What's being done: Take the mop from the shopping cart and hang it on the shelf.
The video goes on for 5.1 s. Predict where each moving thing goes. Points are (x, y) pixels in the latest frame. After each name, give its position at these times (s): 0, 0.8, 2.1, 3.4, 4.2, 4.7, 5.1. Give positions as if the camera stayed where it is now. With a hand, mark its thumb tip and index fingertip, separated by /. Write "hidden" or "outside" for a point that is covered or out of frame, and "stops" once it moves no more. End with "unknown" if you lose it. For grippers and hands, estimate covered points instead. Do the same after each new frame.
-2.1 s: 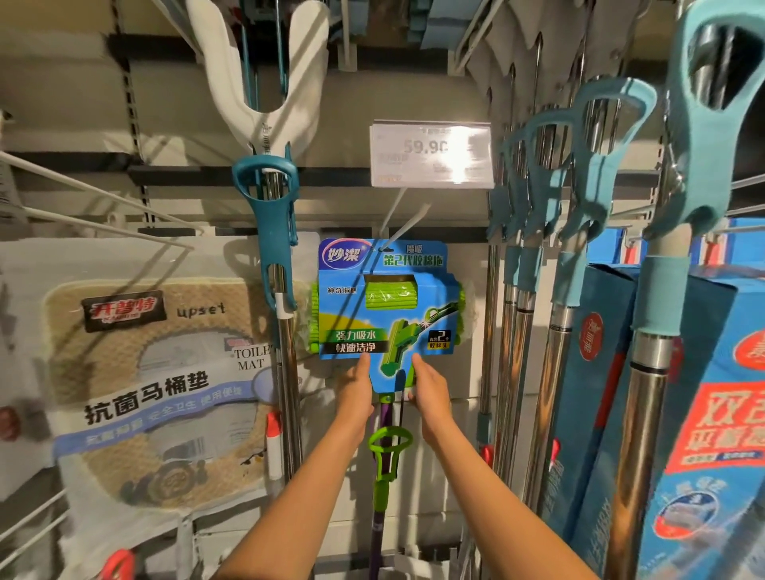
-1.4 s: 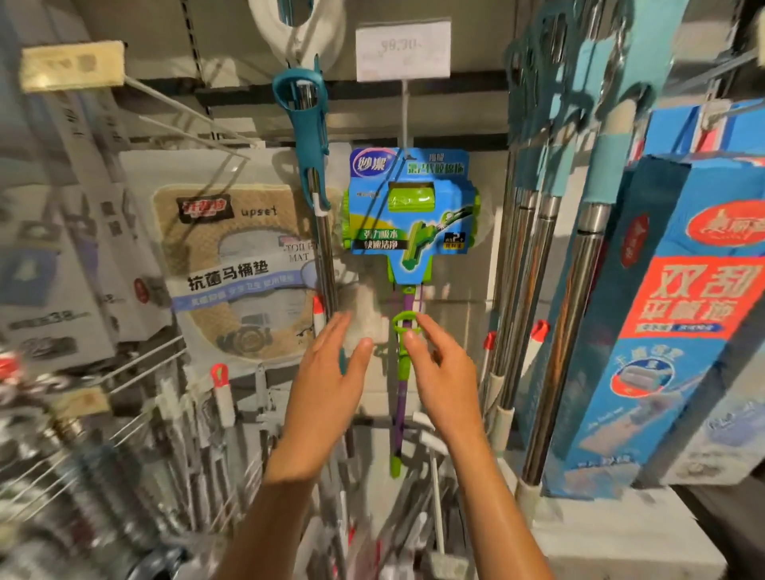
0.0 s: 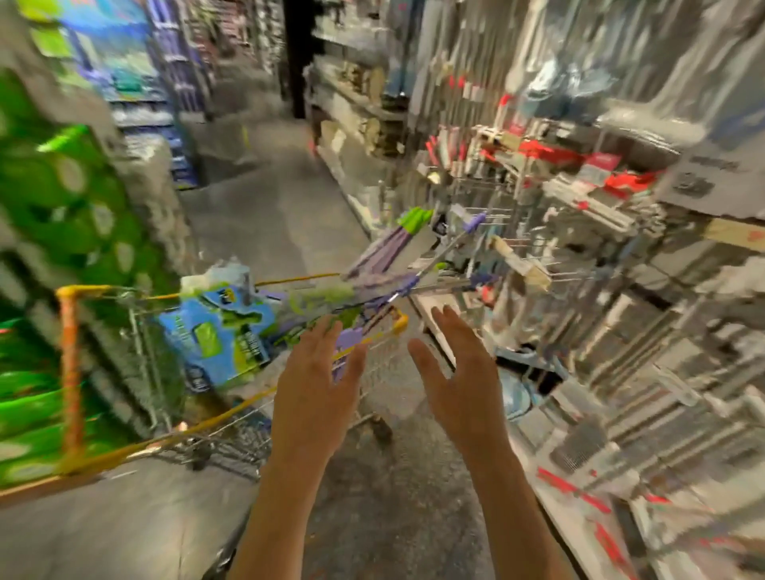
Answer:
plastic-wrapped green sponge mop with blue card: (265, 321) (265, 321) (260, 314) (261, 237) (369, 209) (436, 203) (481, 256)
left hand: (364, 346)/(339, 318) (301, 279)/(311, 280) (269, 308)/(285, 304) (268, 233)/(286, 233) (383, 220)/(394, 229) (445, 226)/(453, 230) (485, 278)/(495, 290)
right hand: (413, 341)/(431, 303) (336, 246)/(341, 238) (282, 296)/(306, 299) (287, 221)/(318, 237) (417, 221)/(425, 251) (482, 236)/(477, 268) (522, 310)/(520, 303)

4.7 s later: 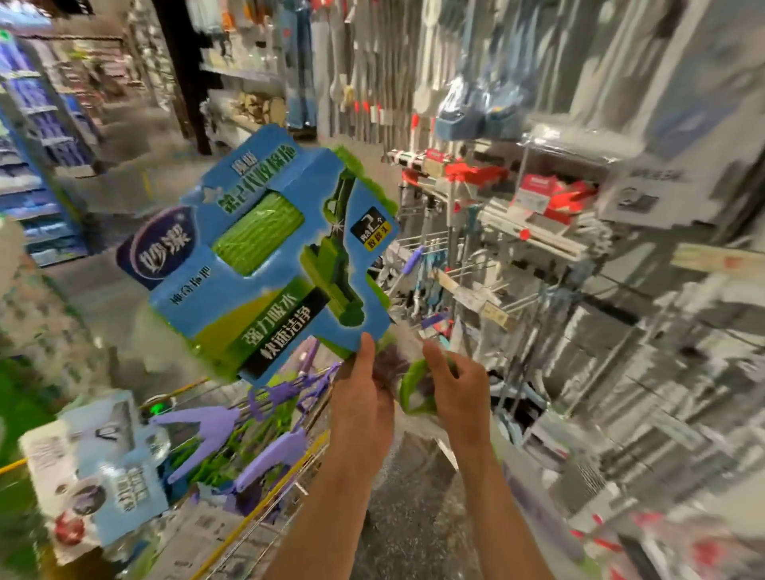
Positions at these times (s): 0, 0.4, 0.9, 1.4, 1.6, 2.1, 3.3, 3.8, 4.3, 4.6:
plastic-wrapped green sponge mop with blue card: (350, 313) (433, 398) outside outside hidden outside outside hidden hidden hidden
left hand: (372, 339)/(385, 333) (447, 433)/(463, 432) outside outside outside outside outside outside unknown
right hand: (427, 342)/(430, 383) (508, 456)/(503, 443) outside outside outside outside outside unknown

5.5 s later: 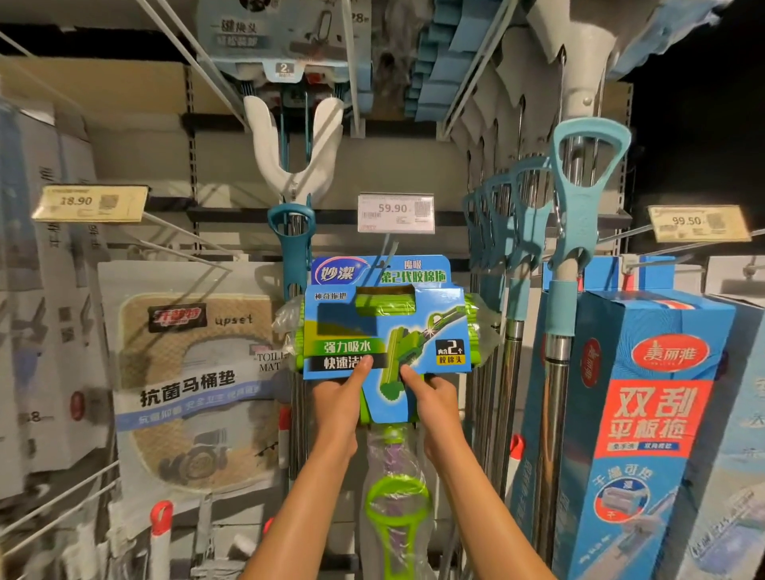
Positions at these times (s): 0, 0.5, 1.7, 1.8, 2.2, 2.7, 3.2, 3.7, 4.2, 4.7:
plastic-wrapped green sponge mop with blue card: (390, 389) (387, 377) (383, 384) (382, 385) (383, 391) (386, 385) (374, 391) (374, 391) hidden hidden
left hand: (367, 357)/(365, 367) (368, 347)/(368, 363) (368, 357)/(357, 361) (369, 358)/(360, 360) (369, 362)/(357, 368) (366, 391)/(369, 391) (264, 561)/(218, 549) unknown
right hand: (399, 369)/(400, 369) (396, 359)/(396, 362) (391, 370)/(391, 366) (390, 371)/(390, 368) (392, 373)/(391, 377) (401, 389)/(410, 378) (301, 538)/(316, 503) outside unknown

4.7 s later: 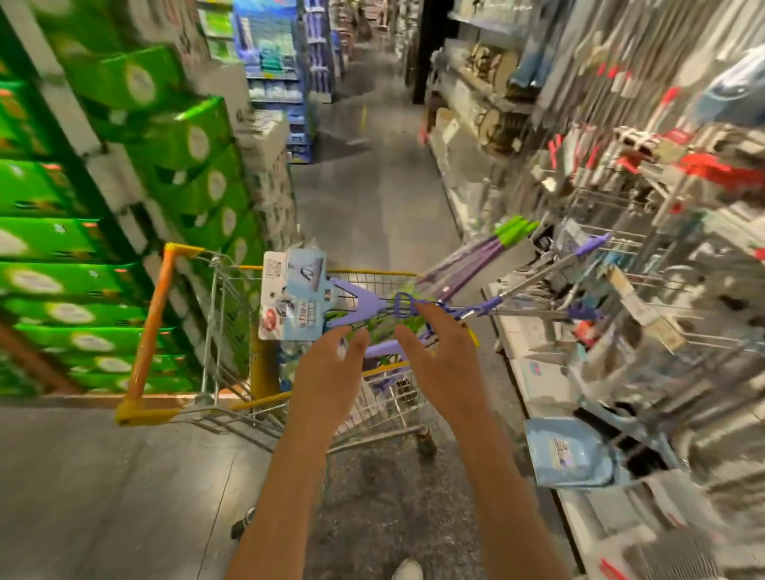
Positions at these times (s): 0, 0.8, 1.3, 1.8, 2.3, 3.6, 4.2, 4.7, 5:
purple sponge mop with light blue card: (368, 305) (368, 305) (367, 299) (367, 322) (364, 314) (333, 178) (392, 144) (504, 158) (590, 186)
left hand: (362, 328)/(356, 325) (362, 273)/(362, 289) (349, 272)/(353, 288) (351, 294)/(363, 304) (351, 298)/(362, 296) (321, 165)/(325, 167) (373, 130)/(377, 131) (483, 134)/(488, 132) (572, 153)/(574, 146)
right hand: (398, 325)/(411, 300) (392, 262)/(397, 256) (367, 260)/(373, 259) (361, 290)/(364, 293) (361, 282)/(365, 286) (328, 140)/(326, 147) (387, 100)/(389, 114) (513, 102)/(515, 108) (622, 127)/(624, 134)

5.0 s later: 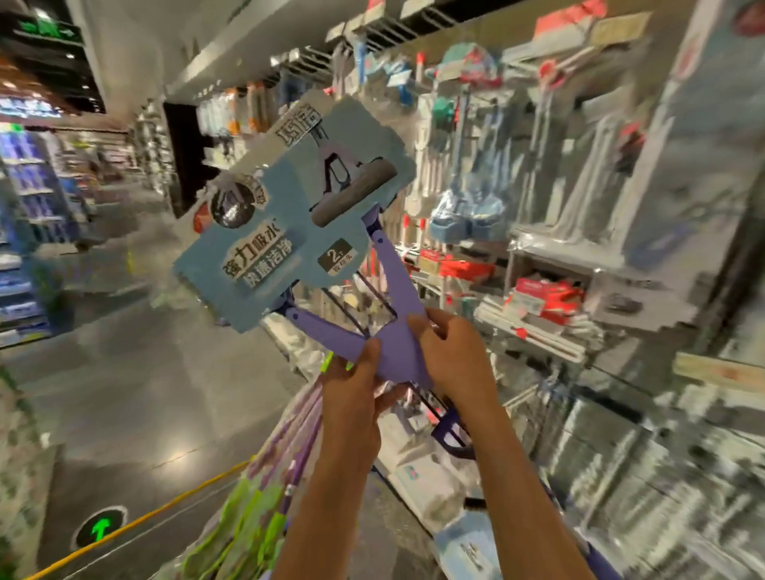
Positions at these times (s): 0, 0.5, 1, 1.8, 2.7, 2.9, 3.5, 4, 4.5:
purple sponge mop with light blue card: (399, 352) (540, 351) (608, 309) (763, 262) (739, 211) (733, 188) (757, 151) outside outside
left hand: (374, 342)/(372, 333) (517, 328)/(502, 313) (585, 273)/(582, 262) (740, 217)/(731, 207) (723, 177)/(717, 176) (718, 155)/(716, 154) (742, 117)/(738, 118) (761, 93)/(757, 96) outside
right hand: (406, 309)/(408, 306) (571, 319)/(566, 317) (659, 287)/(633, 297) outside outside outside outside outside outside

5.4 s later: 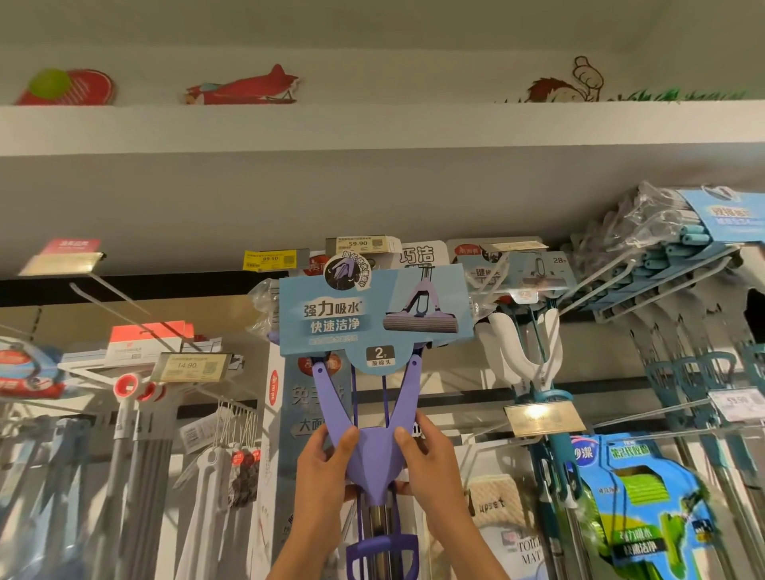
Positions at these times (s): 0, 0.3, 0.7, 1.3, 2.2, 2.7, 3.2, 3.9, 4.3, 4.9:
purple sponge mop with light blue card: (375, 458) (378, 472) (379, 535) (417, 492) (526, 359) (468, 308) (443, 310) (450, 322) (448, 321) (445, 327)
left hand: (356, 429)/(348, 423) (359, 446)/(352, 440) (359, 501)/(342, 478) (390, 446)/(369, 426) (489, 321)/(463, 315) (443, 317)/(455, 318) (434, 316)/(434, 312) (439, 326)/(442, 323) (433, 324)/(443, 330) (432, 332)/(442, 342)
right hand: (396, 428)/(399, 409) (397, 443)/(403, 420) (402, 497)/(408, 468) (453, 440)/(440, 428) (599, 476)/(558, 489) (517, 388)/(482, 413) (490, 380)/(457, 404) (482, 378)/(452, 405) (479, 375)/(455, 391) (474, 380)/(446, 398)

